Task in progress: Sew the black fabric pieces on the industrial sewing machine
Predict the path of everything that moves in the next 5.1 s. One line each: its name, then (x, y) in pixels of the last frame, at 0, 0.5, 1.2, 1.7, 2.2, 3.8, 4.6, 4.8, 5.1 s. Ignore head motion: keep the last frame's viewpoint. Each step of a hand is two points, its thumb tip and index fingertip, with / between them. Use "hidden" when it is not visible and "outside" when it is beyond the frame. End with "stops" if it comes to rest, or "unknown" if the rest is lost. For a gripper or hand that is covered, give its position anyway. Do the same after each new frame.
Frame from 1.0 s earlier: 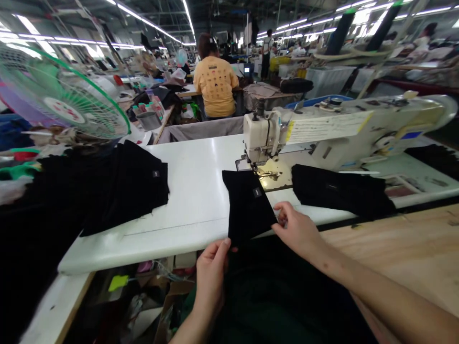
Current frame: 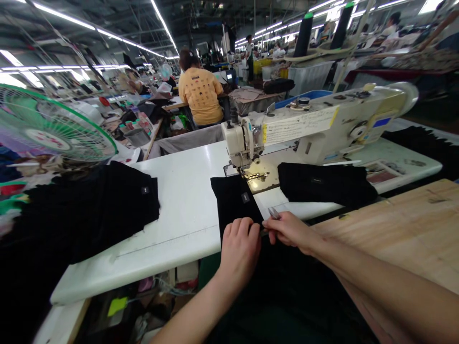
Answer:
black fabric piece with label: (235, 204) (230, 194) (225, 182) (224, 177) (220, 167) (131, 198) (131, 194) stops
black fabric piece with label: (324, 183) (324, 183) (324, 183) (324, 183) (324, 183) (324, 183) (325, 178) (324, 178) (263, 220)
small metal thread snips: (274, 215) (270, 238) (262, 214) (252, 197) (247, 186) (273, 219) (300, 190) (298, 212) (291, 275)
left hand: (256, 234)/(258, 230) (253, 217)/(256, 207) (246, 198)/(248, 187) (245, 198)/(246, 194) (239, 181)/(241, 181) (125, 177)/(109, 173) (263, 216)/(263, 204) (276, 214)/(279, 214) (258, 184)/(278, 204)
right hand: (262, 222)/(267, 233) (265, 228)/(263, 231) (259, 209)/(257, 211) (251, 195)/(248, 195) (248, 185)/(247, 185) (276, 220)/(268, 220) (299, 188)/(299, 191) (308, 178)/(304, 179) (290, 250)/(276, 241)

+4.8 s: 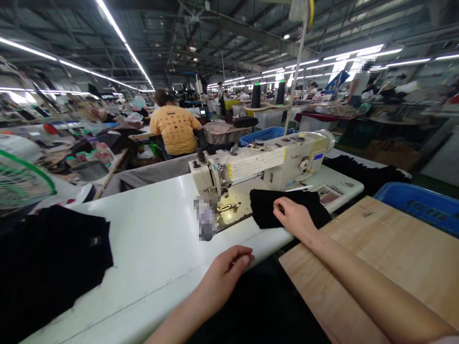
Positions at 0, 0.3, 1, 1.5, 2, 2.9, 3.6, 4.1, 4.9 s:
black fabric piece with label: (290, 207) (237, 264) (233, 263) (256, 297) (272, 326) (232, 283) (243, 292) (245, 287) (248, 286)
small metal thread snips: (271, 247) (268, 333) (260, 219) (259, 234) (278, 251) (257, 234) (266, 242) (259, 253) (269, 227)
left hand: (249, 255)/(253, 253) (229, 223)/(251, 242) (227, 286)/(241, 244) (249, 294)/(259, 274) (258, 321)/(260, 319) (221, 254)/(225, 246) (238, 251)/(236, 256) (234, 247)/(228, 250) (243, 241)/(241, 248)
right hand: (277, 209)/(273, 210) (264, 299)/(250, 290) (244, 224)/(247, 229) (245, 236)/(258, 245) (267, 255)/(275, 265) (236, 248)/(243, 250) (247, 278)/(242, 246) (253, 263)/(245, 265) (248, 254)/(251, 243)

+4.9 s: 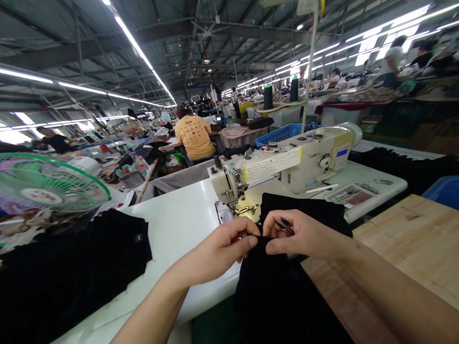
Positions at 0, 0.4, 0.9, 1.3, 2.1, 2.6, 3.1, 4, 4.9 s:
black fabric piece with label: (265, 282) (262, 274) (259, 286) (237, 266) (219, 248) (232, 258) (218, 250) (234, 262) (236, 257)
small metal thread snips: (284, 226) (282, 222) (281, 235) (272, 229) (268, 201) (256, 220) (260, 244) (242, 242) (242, 239)
left hand: (259, 240)/(257, 246) (251, 231)/(250, 229) (252, 241)/(252, 239) (218, 222)/(217, 222) (175, 224)/(176, 222) (226, 220)/(233, 222) (204, 191)/(207, 194) (229, 215)/(231, 219) (230, 213)/(232, 216)
right hand: (263, 252)/(267, 242) (260, 244)/(268, 236) (258, 241)/(257, 242) (247, 242)/(259, 238) (244, 212)/(245, 209) (235, 224)/(233, 221) (241, 260)/(249, 264) (243, 238)/(237, 233) (243, 236)/(238, 231)

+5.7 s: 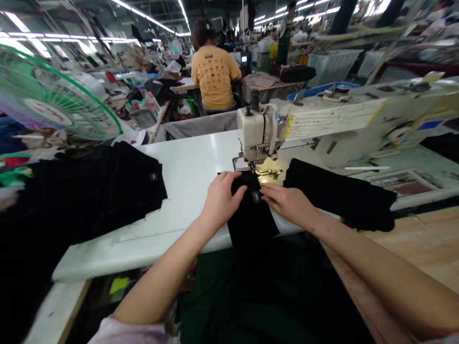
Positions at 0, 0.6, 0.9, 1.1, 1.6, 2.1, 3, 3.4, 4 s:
black fabric piece with label: (249, 212) (242, 212) (240, 210) (239, 210) (239, 212) (240, 213) (247, 215) (247, 214) (245, 201)
small metal thread snips: (254, 232) (250, 272) (251, 276) (250, 275) (253, 279) (251, 280) (292, 228) (291, 225) (283, 239)
left hand: (241, 190)/(240, 180) (231, 260)/(232, 267) (228, 261)/(230, 275) (232, 260)/(232, 268) (230, 261)/(232, 275) (232, 262)/(235, 275) (235, 258)/(249, 267) (229, 255)/(230, 266) (269, 235)/(270, 234)
right hand: (266, 201)/(258, 196) (246, 255)/(237, 251) (249, 257)/(231, 251) (249, 255)/(232, 250) (249, 257)/(230, 251) (248, 261)/(231, 254) (279, 235)/(281, 248) (275, 231)/(280, 241) (284, 237)/(276, 232)

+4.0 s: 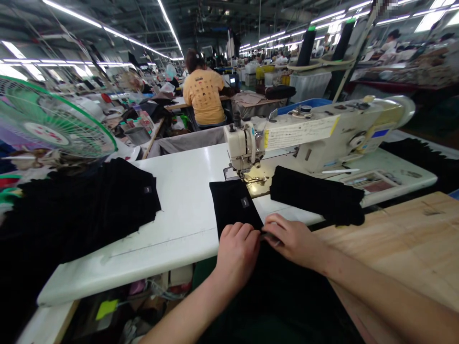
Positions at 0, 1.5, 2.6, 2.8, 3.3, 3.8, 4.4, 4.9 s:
black fabric piece with label: (234, 205) (225, 172) (211, 169) (212, 179) (223, 232) (227, 237) (204, 221) (218, 221)
small metal thread snips: (270, 237) (252, 199) (254, 217) (259, 214) (250, 233) (258, 196) (257, 245) (250, 197)
left hand: (257, 234)/(258, 234) (245, 200)/(247, 196) (239, 187)/(235, 175) (245, 209)/(238, 190) (231, 191)/(233, 191) (244, 194)/(242, 197) (215, 173)/(212, 179) (195, 175)/(200, 178)
right hand: (270, 235)/(263, 231) (251, 196)/(248, 197) (256, 215)/(247, 211) (255, 212)/(249, 213) (249, 232)/(242, 228) (245, 202)/(245, 201) (249, 249)/(253, 256) (231, 199)/(240, 205)

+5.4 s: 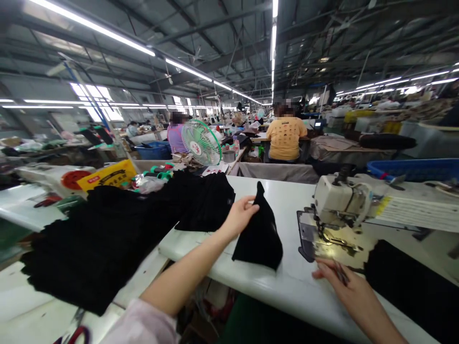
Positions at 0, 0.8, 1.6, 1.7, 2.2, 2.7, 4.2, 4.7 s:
black fabric piece with label: (259, 233) (223, 195) (230, 197) stops
black fabric piece with label: (417, 293) (417, 293) outside outside (358, 291) (393, 342) (359, 300) (348, 295)
small metal thread snips: (341, 272) (374, 285) (425, 301) (438, 305) outside (403, 305) (449, 336) (416, 324)
left hand: (260, 206)/(260, 202) (225, 188)/(222, 185) (339, 277)/(349, 272) (354, 278)/(358, 264) (357, 267)/(354, 263) (351, 293)/(378, 266) (307, 234)/(305, 234) (302, 236)/(300, 234)
right hand: (322, 264)/(317, 261) (366, 277)/(353, 272) outside/(451, 289) outside (428, 292)/(431, 286) (359, 292)/(390, 311) (393, 322)/(393, 327) (384, 321)/(379, 315)

